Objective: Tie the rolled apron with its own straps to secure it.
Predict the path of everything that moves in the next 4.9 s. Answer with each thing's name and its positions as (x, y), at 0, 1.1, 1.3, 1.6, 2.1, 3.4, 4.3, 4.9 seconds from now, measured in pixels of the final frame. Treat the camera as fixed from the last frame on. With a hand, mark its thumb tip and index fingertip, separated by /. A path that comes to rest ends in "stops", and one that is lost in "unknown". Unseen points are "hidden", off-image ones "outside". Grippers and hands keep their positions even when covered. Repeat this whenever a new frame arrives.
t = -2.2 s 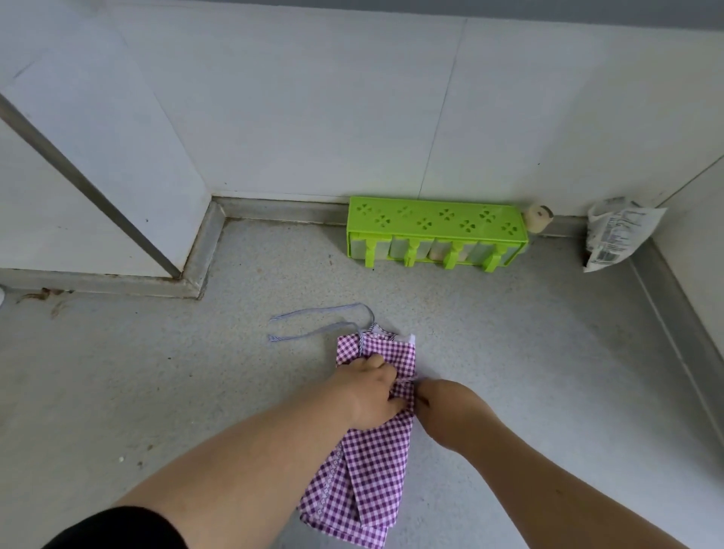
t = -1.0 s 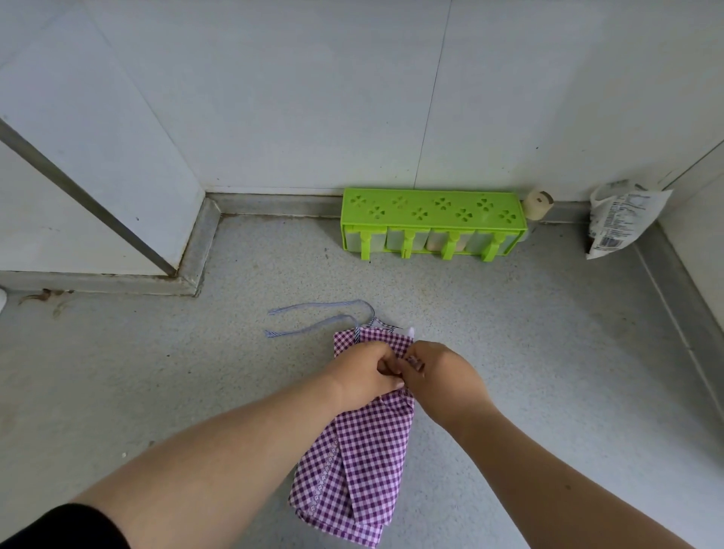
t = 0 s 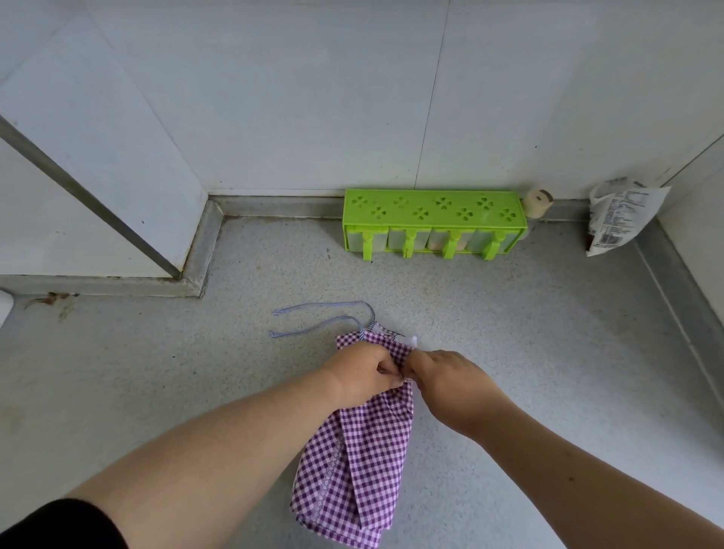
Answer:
purple checkered apron: (362, 441) (355, 435) (354, 438) (352, 438) (350, 436) (354, 445) (372, 446) (377, 445)
left hand: (401, 376)/(397, 378) (400, 373)/(394, 373) (401, 374)/(395, 375) (397, 375)/(391, 375) (388, 372)/(385, 372) (388, 361)/(379, 365) (394, 348)/(388, 350) (402, 356)/(394, 373)
right hand: (419, 372)/(416, 375) (404, 377)/(393, 370) (403, 379)/(394, 375) (411, 378)/(411, 379) (398, 349)/(395, 350) (404, 392)/(414, 392) (404, 383)/(414, 383) (415, 378)/(409, 390)

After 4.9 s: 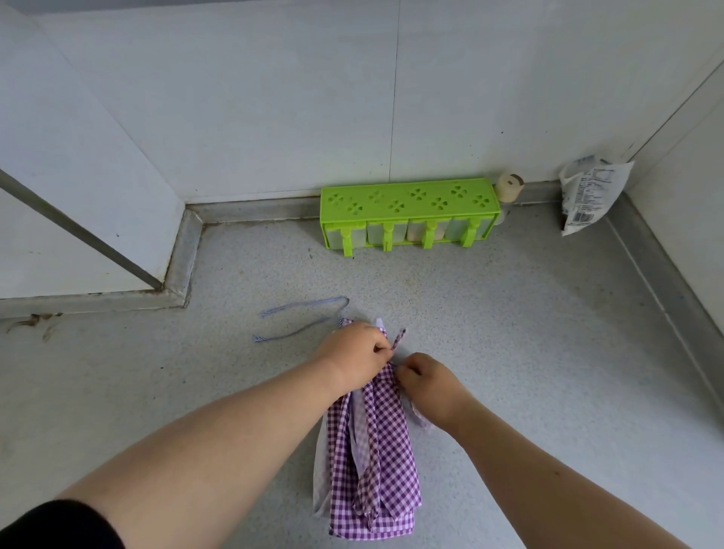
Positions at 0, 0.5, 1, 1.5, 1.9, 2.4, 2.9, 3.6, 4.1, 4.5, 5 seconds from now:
purple checkered apron: (368, 436) (367, 435) (368, 436) (370, 435) (369, 436) (369, 436) (371, 438) (371, 441) (375, 446) (376, 448) (370, 445)
left hand: (387, 347)/(380, 365) (389, 352)/(388, 357) (388, 353)/(385, 369) (381, 345)/(378, 362) (382, 341)/(376, 354) (381, 343)/(386, 348) (370, 348)/(374, 355) (379, 354)/(377, 355) (368, 350)/(370, 359) (367, 351)/(368, 358) (328, 324)/(326, 347)
right hand: (401, 367)/(397, 380) (399, 352)/(396, 356) (400, 350)/(390, 341) (392, 363)/(391, 363) (400, 357)/(402, 355) (394, 356)/(397, 357) (390, 363)/(392, 367) (391, 365)/(393, 368) (392, 383)/(392, 382) (398, 386)/(394, 385) (390, 331)/(383, 330)

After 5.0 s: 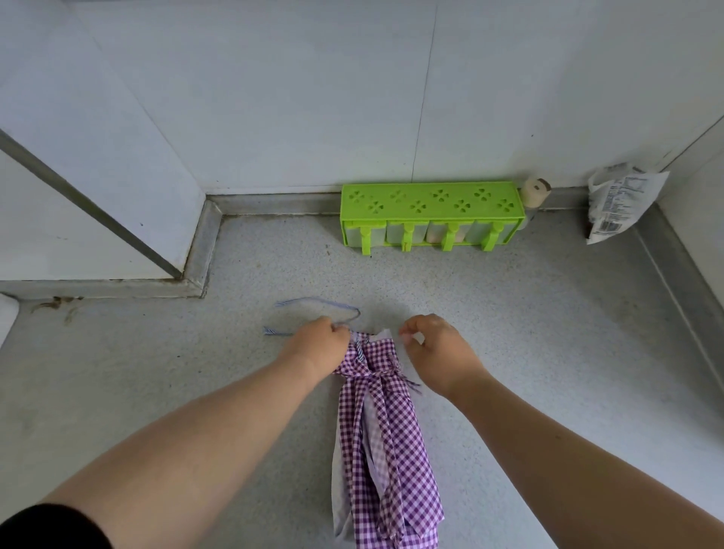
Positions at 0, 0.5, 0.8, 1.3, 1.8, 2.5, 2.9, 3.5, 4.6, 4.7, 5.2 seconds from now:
purple checkered apron: (381, 446) (392, 449) (404, 456) (381, 468) (351, 446) (311, 461) (243, 485) (227, 482) (246, 467) (245, 468) (259, 461)
left hand: (344, 323)/(340, 345) (352, 341)/(362, 344) (356, 347)/(363, 354) (340, 330)/(339, 343) (289, 272)/(303, 292) (242, 271)/(247, 283) (202, 292)/(211, 285) (158, 335)/(172, 337) (194, 327)/(202, 345) (192, 329)/(200, 344) (166, 334)/(212, 329)
right hand: (406, 334)/(399, 332) (350, 338)/(361, 354) (357, 344)/(357, 355) (361, 320)/(351, 348) (349, 289)/(330, 303) (295, 287)/(288, 287) (197, 342)/(186, 336) (193, 321)/(183, 344) (222, 325)/(209, 336) (223, 321)/(208, 335) (242, 320)/(232, 356)

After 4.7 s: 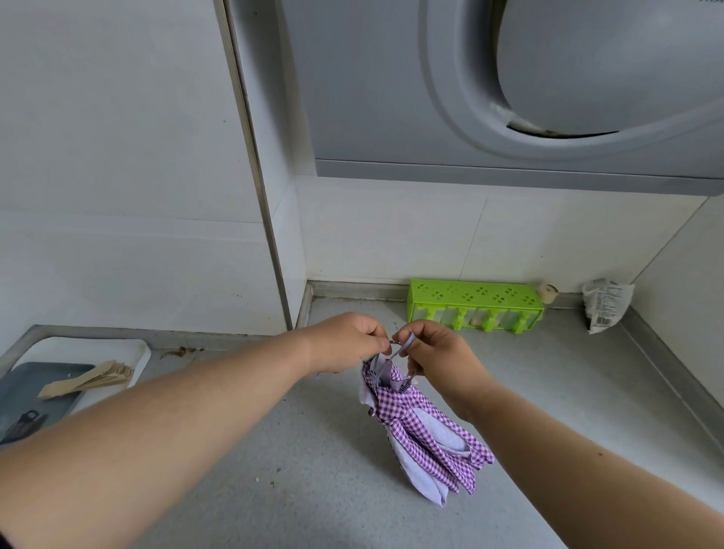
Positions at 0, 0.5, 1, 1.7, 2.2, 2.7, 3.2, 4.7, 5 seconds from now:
purple checkered apron: (419, 431) (419, 435) (423, 439) (423, 438) (424, 438) (420, 438) (415, 438) (393, 443) (392, 444)
left hand: (386, 341)/(387, 351) (355, 349)/(383, 348) (374, 352)/(383, 350) (380, 342)/(389, 355) (372, 360)/(375, 359) (368, 360)/(367, 360) (365, 358)/(364, 365) (310, 376)/(310, 383) (312, 381)/(309, 389)
right hand: (403, 337)/(397, 344) (408, 341)/(404, 361) (418, 357)/(419, 362) (389, 346)/(381, 349) (378, 355)/(378, 360) (379, 350)/(382, 357) (379, 365)/(368, 355) (313, 380)/(322, 382) (312, 381)/(323, 383)

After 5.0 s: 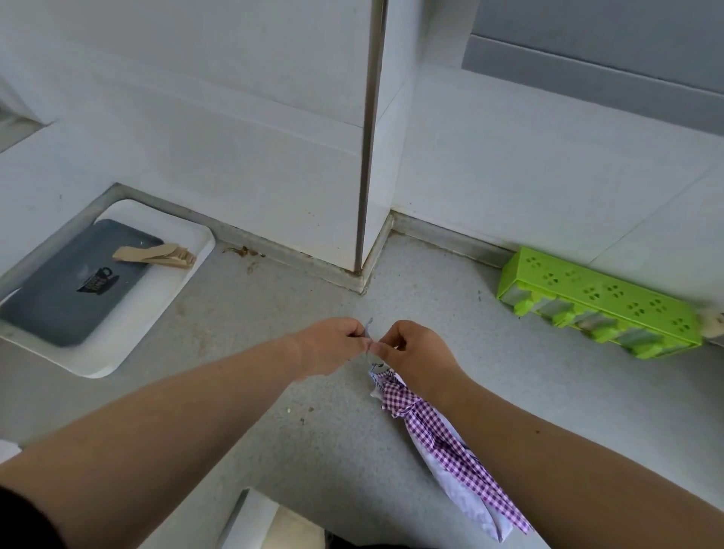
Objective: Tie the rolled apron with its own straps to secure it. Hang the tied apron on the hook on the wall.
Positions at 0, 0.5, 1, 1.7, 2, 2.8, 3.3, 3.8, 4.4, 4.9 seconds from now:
purple checkered apron: (443, 451) (446, 455) (448, 457) (443, 441) (448, 435) (466, 436) (587, 498) outside hidden hidden
left hand: (369, 339)/(364, 348) (341, 322)/(337, 335) (328, 312)/(325, 323) (395, 360)/(388, 357) (400, 339)/(394, 343) (499, 296)/(502, 303) (622, 274)/(621, 284) unknown
right hand: (370, 342)/(382, 347) (368, 364)/(373, 366) (380, 366)/(382, 368) (403, 354)/(386, 342) (419, 344)/(410, 329) (506, 314)/(500, 307) (658, 287)/(674, 298) unknown

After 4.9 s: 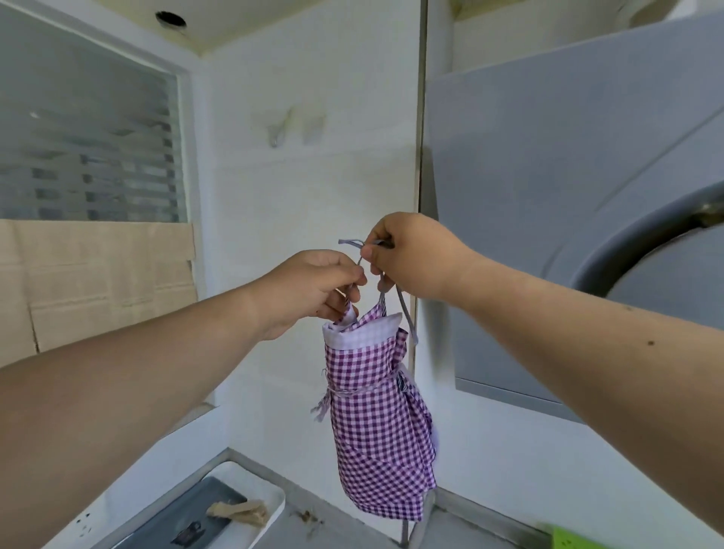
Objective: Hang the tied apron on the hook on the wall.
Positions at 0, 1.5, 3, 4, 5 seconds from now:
purple checkered apron: (377, 414) (274, 238) (271, 241) (276, 240) (269, 239)
left hand: (356, 275)/(361, 285) (252, 164)/(256, 170) (250, 181)/(255, 192) (260, 213)/(265, 215) (267, 256)/(279, 272)
right hand: (367, 244)/(370, 259) (268, 130)/(277, 139) (285, 155)/(276, 141) (274, 196)/(281, 201) (269, 246)/(278, 249)

